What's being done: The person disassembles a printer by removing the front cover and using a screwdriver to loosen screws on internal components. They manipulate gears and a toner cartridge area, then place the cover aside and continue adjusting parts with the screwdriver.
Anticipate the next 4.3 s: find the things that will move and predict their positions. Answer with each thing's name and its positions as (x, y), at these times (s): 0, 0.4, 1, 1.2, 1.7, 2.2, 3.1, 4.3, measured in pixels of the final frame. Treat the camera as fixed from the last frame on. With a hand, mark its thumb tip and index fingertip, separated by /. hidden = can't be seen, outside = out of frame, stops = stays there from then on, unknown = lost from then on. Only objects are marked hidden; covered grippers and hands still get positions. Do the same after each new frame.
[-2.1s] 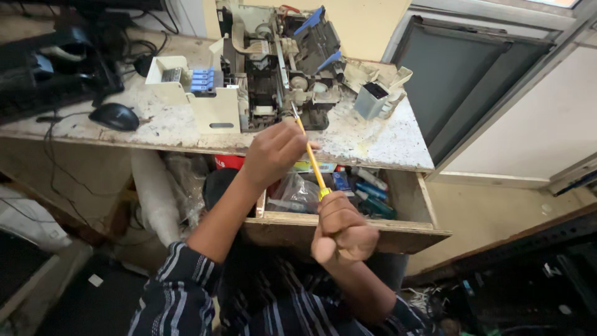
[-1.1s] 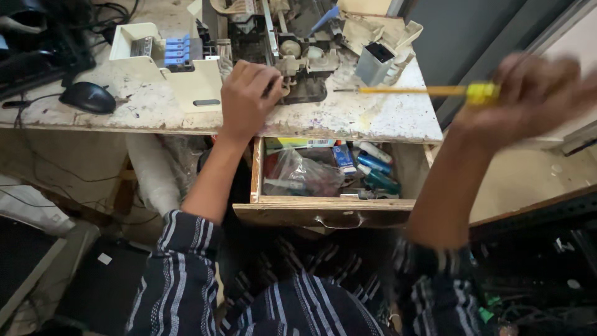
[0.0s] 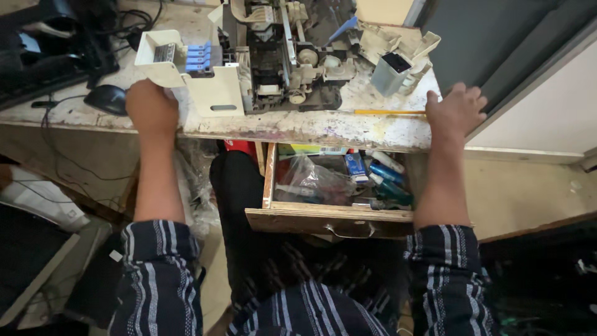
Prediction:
left hand: (169, 73)/(164, 75) (162, 75)/(159, 77) (169, 71)/(161, 75) (174, 71)/(164, 78) (164, 71)/(150, 79) (161, 71)/(148, 81) (167, 72)/(157, 79) (167, 69)/(155, 78)
right hand: (429, 89)/(456, 84) (352, 63)/(354, 62) (320, 70)/(320, 64) (322, 73)/(322, 67) outside outside (274, 4)/outside (275, 14)/(282, 1)

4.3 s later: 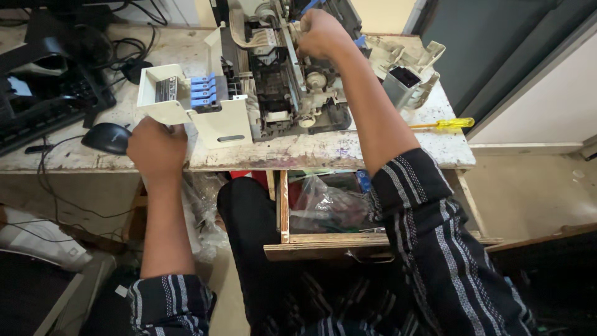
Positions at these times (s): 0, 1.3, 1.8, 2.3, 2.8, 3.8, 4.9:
left hand: (180, 112)/(167, 124) (207, 107)/(195, 105) (196, 117)/(184, 114) (196, 114)/(180, 114) stops
right hand: (293, 45)/(300, 31) (347, 47)/(318, 42) (318, 54)/(310, 53) (302, 57)/(301, 56) (297, 49)/(308, 48) (314, 56)/(319, 50) (328, 68)/(330, 65)

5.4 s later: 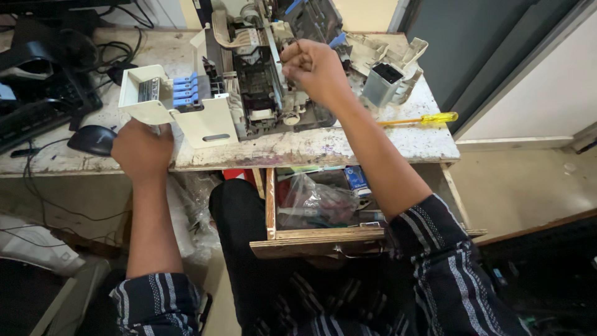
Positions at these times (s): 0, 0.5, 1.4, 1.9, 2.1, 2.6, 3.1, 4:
left hand: (169, 113)/(152, 122) (168, 110)/(151, 117) (161, 111)/(148, 124) (203, 92)/(190, 83) (235, 83)/(219, 63) (241, 88)/(227, 54) (244, 88)/(231, 54) (238, 87)/(226, 56)
right hand: (285, 71)/(286, 61) (292, 77)/(293, 72) (280, 84)/(280, 76) (281, 86)/(282, 78) (283, 83)/(287, 76) (289, 83)/(294, 79) stops

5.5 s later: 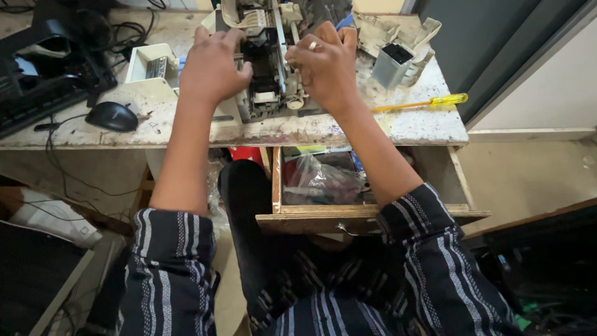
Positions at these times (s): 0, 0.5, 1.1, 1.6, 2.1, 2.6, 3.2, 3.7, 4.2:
left hand: (249, 64)/(244, 33) (245, 61)/(235, 30) (246, 59)/(235, 33) (246, 58)/(234, 33) (244, 61)/(235, 34) (243, 58)/(233, 27) (245, 60)/(235, 39) (242, 60)/(234, 40) (240, 59)/(233, 34)
right hand: (304, 64)/(290, 60) (314, 63)/(313, 56) (310, 69)/(316, 64) (307, 47)/(307, 47) (353, 27)/(360, 23) (368, 36)/(372, 35) (399, 38)/(434, 0) (337, 71)/(321, 58) (327, 70)/(325, 65)

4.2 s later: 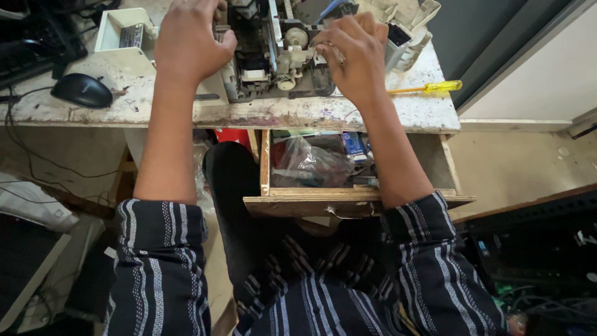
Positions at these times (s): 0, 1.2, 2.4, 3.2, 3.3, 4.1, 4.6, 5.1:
left hand: (229, 30)/(221, 2) (228, 31)/(220, 5) (227, 30)/(216, 6) (231, 30)/(220, 10) (230, 31)/(220, 7) (231, 27)/(213, 10) (230, 30)/(215, 13) unknown
right hand: (321, 47)/(319, 41) (328, 67)/(323, 55) (328, 52)/(309, 47) (313, 57)/(314, 44) (315, 58)/(316, 46) (329, 53)/(326, 49) (308, 53)/(311, 44) (301, 54)/(306, 52)

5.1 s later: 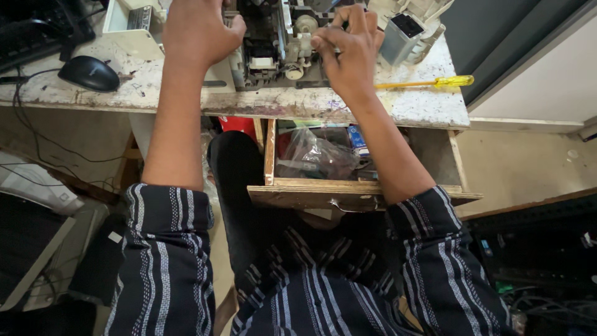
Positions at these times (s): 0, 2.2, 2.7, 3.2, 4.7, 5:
small beige plastic bracket: (303, 45) (296, 43) (262, 38) (265, 48) (261, 53) (261, 53)
right hand: (312, 42)/(316, 40) (305, 51)/(312, 52) (262, 46)/(274, 46) (262, 61)/(272, 50) (335, 43)/(331, 41) (344, 44)/(333, 44)

